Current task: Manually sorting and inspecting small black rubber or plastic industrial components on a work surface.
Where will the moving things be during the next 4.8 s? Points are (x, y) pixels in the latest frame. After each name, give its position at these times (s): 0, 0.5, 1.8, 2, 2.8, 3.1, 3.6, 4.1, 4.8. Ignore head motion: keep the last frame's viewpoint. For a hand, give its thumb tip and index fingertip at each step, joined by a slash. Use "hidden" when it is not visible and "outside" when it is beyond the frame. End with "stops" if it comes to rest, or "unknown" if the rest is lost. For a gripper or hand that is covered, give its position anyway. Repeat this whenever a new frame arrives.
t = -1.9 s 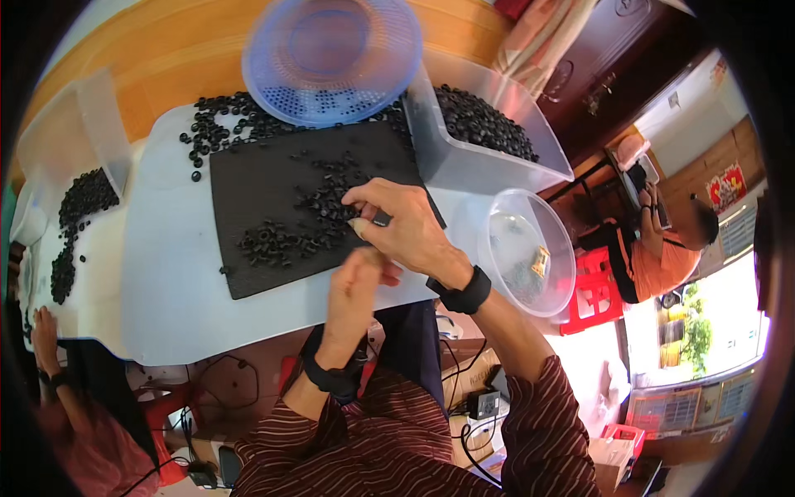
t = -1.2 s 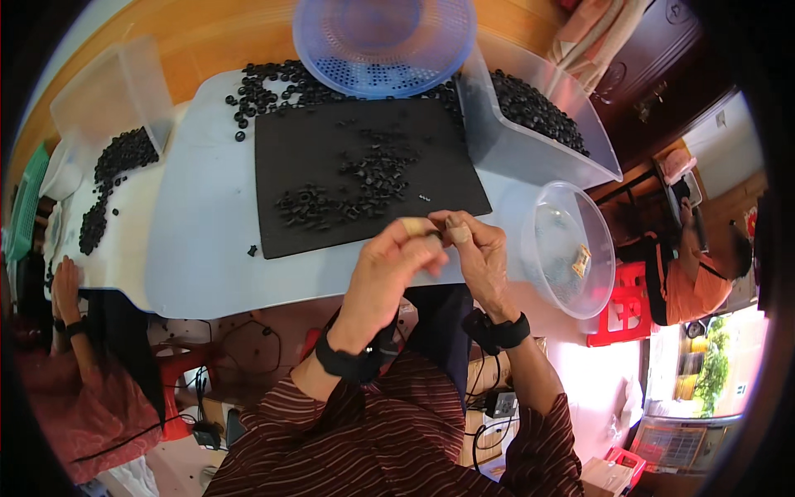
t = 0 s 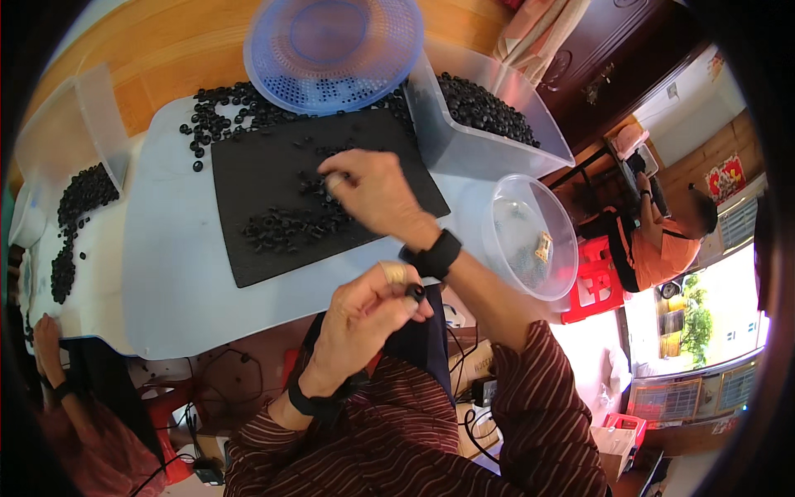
black round cap: (415, 292) (390, 251) (400, 255) (405, 260) (401, 246) (416, 249) (418, 249) (417, 244) (418, 251)
left hand: (411, 304)/(421, 284) (387, 255)/(394, 249) (400, 262)/(403, 257) (403, 266)/(406, 259) (402, 251)/(407, 240) (413, 254)/(418, 246) (418, 254)/(420, 247) (418, 252)/(424, 243) (412, 250)/(420, 250)
right hand: (336, 178)/(327, 167) (381, 209)/(374, 197) (369, 200)/(363, 192) (328, 197)/(316, 189) (411, 238)/(401, 233) (433, 242)/(424, 234) (435, 242)/(429, 233) (431, 247)/(427, 229) (420, 264)/(422, 238)

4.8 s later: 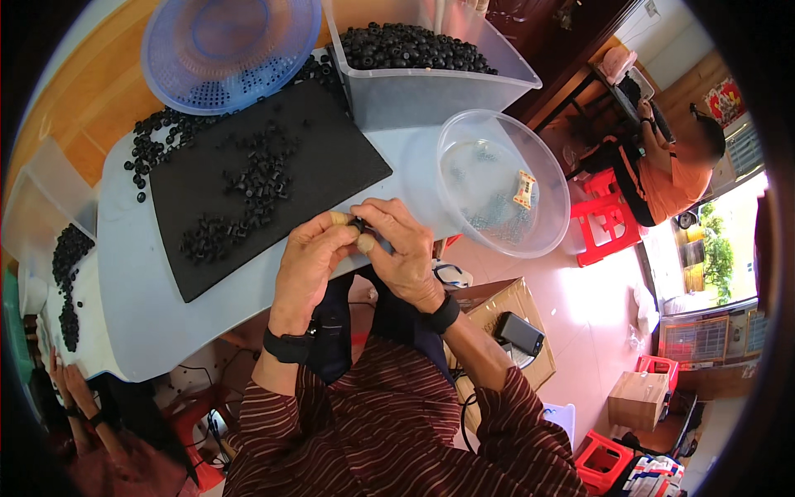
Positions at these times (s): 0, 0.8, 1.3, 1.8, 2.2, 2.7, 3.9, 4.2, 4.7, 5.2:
black round cap: (358, 225) (365, 221) (367, 219) (367, 220) (360, 219) (360, 223) (361, 213) (360, 212) (366, 208) (366, 219)
left hand: (349, 226)/(359, 223) (356, 215)/(367, 225) (353, 217)/(367, 224) (354, 215)/(365, 225) (347, 218)/(364, 222) (357, 227)/(367, 221) (357, 216)/(352, 187) (386, 207)/(370, 189) (342, 204)/(353, 222) (355, 212)/(368, 227)
right hand: (366, 238)/(358, 209) (365, 232)/(365, 205) (368, 232)/(370, 202) (369, 232)/(368, 204) (366, 234)/(361, 205) (369, 218)/(360, 209) (367, 217)/(347, 203) (366, 222)/(349, 207) (362, 221)/(356, 198) (365, 229)/(357, 203)

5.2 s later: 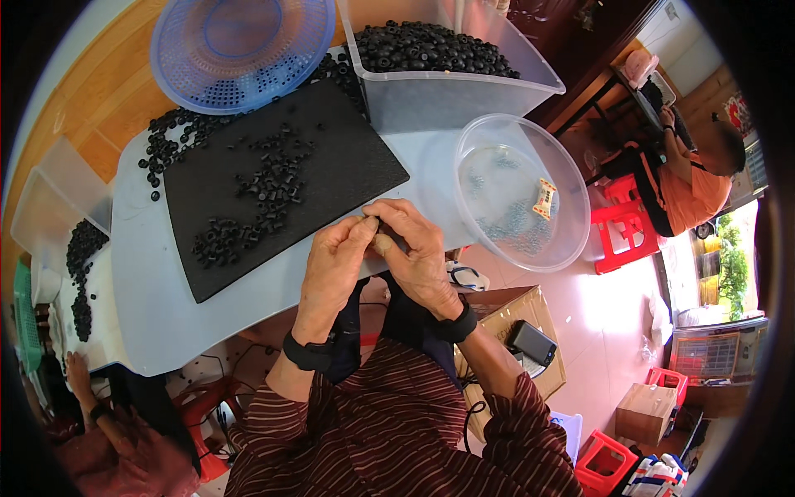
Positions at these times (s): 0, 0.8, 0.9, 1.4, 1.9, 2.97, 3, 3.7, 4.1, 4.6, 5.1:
black round cap: (379, 226) (373, 222) (374, 221) (383, 211) (384, 208) (386, 205) (386, 205) (385, 210) (383, 211) (389, 213) (395, 203)
left hand: (367, 220)/(381, 235) (364, 216)/(383, 221) (364, 216)/(384, 221) (352, 216)/(358, 208) (405, 202)/(393, 190) (373, 193)/(383, 195) (369, 194)/(381, 197) (374, 203)/(379, 223) (371, 205)/(377, 228) (375, 206)/(378, 228) (375, 210)/(380, 218)
right hand: (378, 237)/(370, 211) (376, 234)/(365, 208) (374, 234)/(366, 209) (378, 227)/(372, 204) (388, 216)/(374, 204) (379, 216)/(371, 203) (379, 218)/(373, 202) (386, 222)/(386, 198) (383, 226)/(382, 200) (391, 223)/(387, 200) (393, 217)/(391, 195)

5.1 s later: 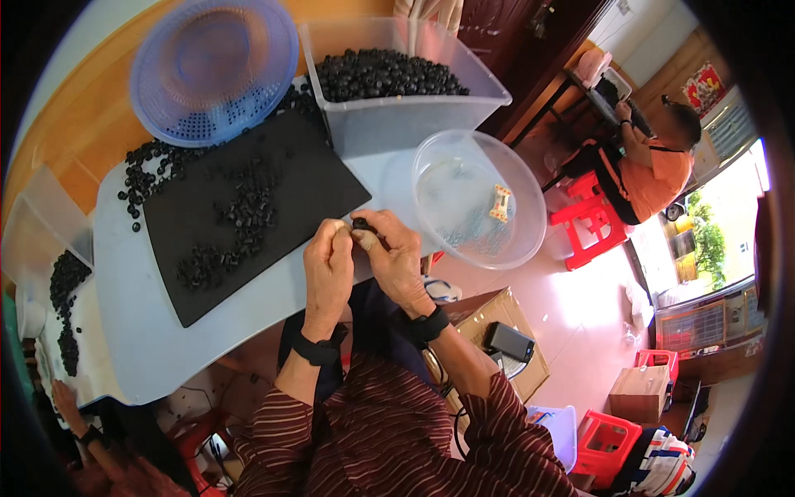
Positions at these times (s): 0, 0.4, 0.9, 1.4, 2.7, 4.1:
black round cap: hidden hidden hidden hidden (241, 223) (317, 256)
left hand: (342, 231)/(348, 238) (341, 235)/(350, 237) (308, 246)/(321, 250) (329, 261)/(327, 257) (320, 261)/(325, 251) (314, 262)/(319, 251)
right hand: (360, 236)/(356, 217) (357, 232)/(353, 211) (374, 99)/(365, 88) (283, 181)/(273, 182) (252, 230)/(242, 217) (287, 211)/(278, 203)

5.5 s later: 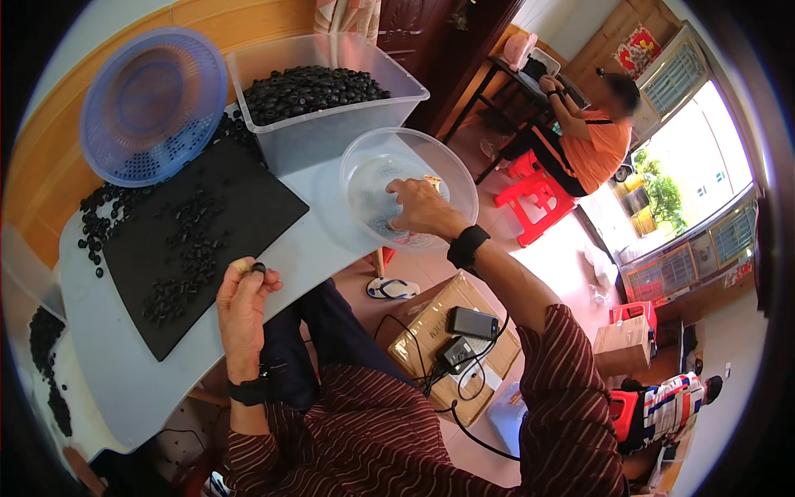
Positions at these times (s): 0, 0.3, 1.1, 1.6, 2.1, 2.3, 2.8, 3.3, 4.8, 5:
black round cap: (258, 268) (258, 268) (265, 269) (268, 267) (278, 268) (277, 270) (272, 269) stops
left hand: (254, 273)/(258, 261) (255, 273)/(260, 264) (263, 274)/(266, 265) (265, 272)/(268, 262) (278, 275)/(280, 267) (278, 276)/(279, 268) (271, 275)/(273, 263) stops
right hand: (393, 225)/(389, 191) (390, 224)/(388, 191) (370, 203)/(366, 192) (365, 176)/(362, 165) (253, 201)/(250, 196) (255, 195)/(252, 193) (276, 229)/(271, 219) (272, 201)/(265, 195) (272, 214)/(271, 208) (266, 219)/(264, 209)

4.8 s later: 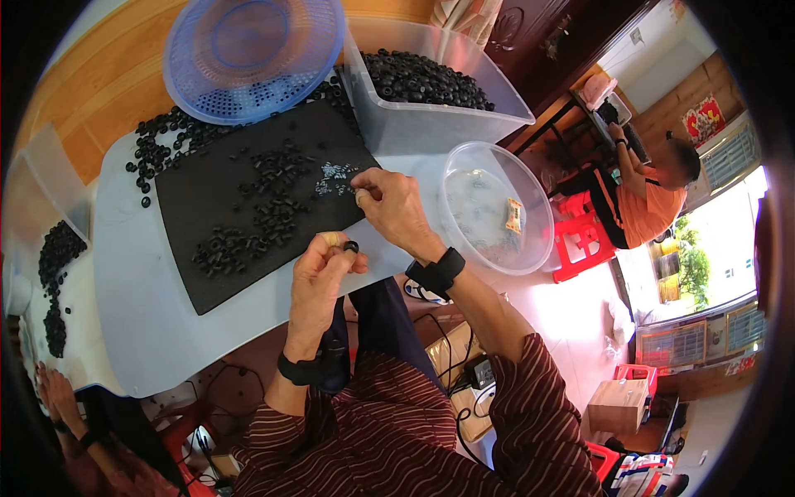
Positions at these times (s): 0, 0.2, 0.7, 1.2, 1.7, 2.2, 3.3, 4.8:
black round cap: (350, 247) (348, 247) (340, 240) (341, 239) (346, 240) (351, 244) (330, 253) (340, 245)
left hand: (348, 251)/(352, 240) (346, 250)/(350, 239) (336, 245)/(342, 235) (341, 246)/(344, 234) (343, 246)/(345, 236) (355, 252)/(355, 236) (331, 262)/(331, 250) (337, 251)/(341, 240)
right hand: (361, 191)/(359, 184) (351, 194)/(351, 183) (355, 212)/(347, 205) (356, 237)/(346, 225) (359, 238)/(346, 231) (358, 236)/(353, 233) (267, 191)/(263, 183) (357, 237)/(342, 229)

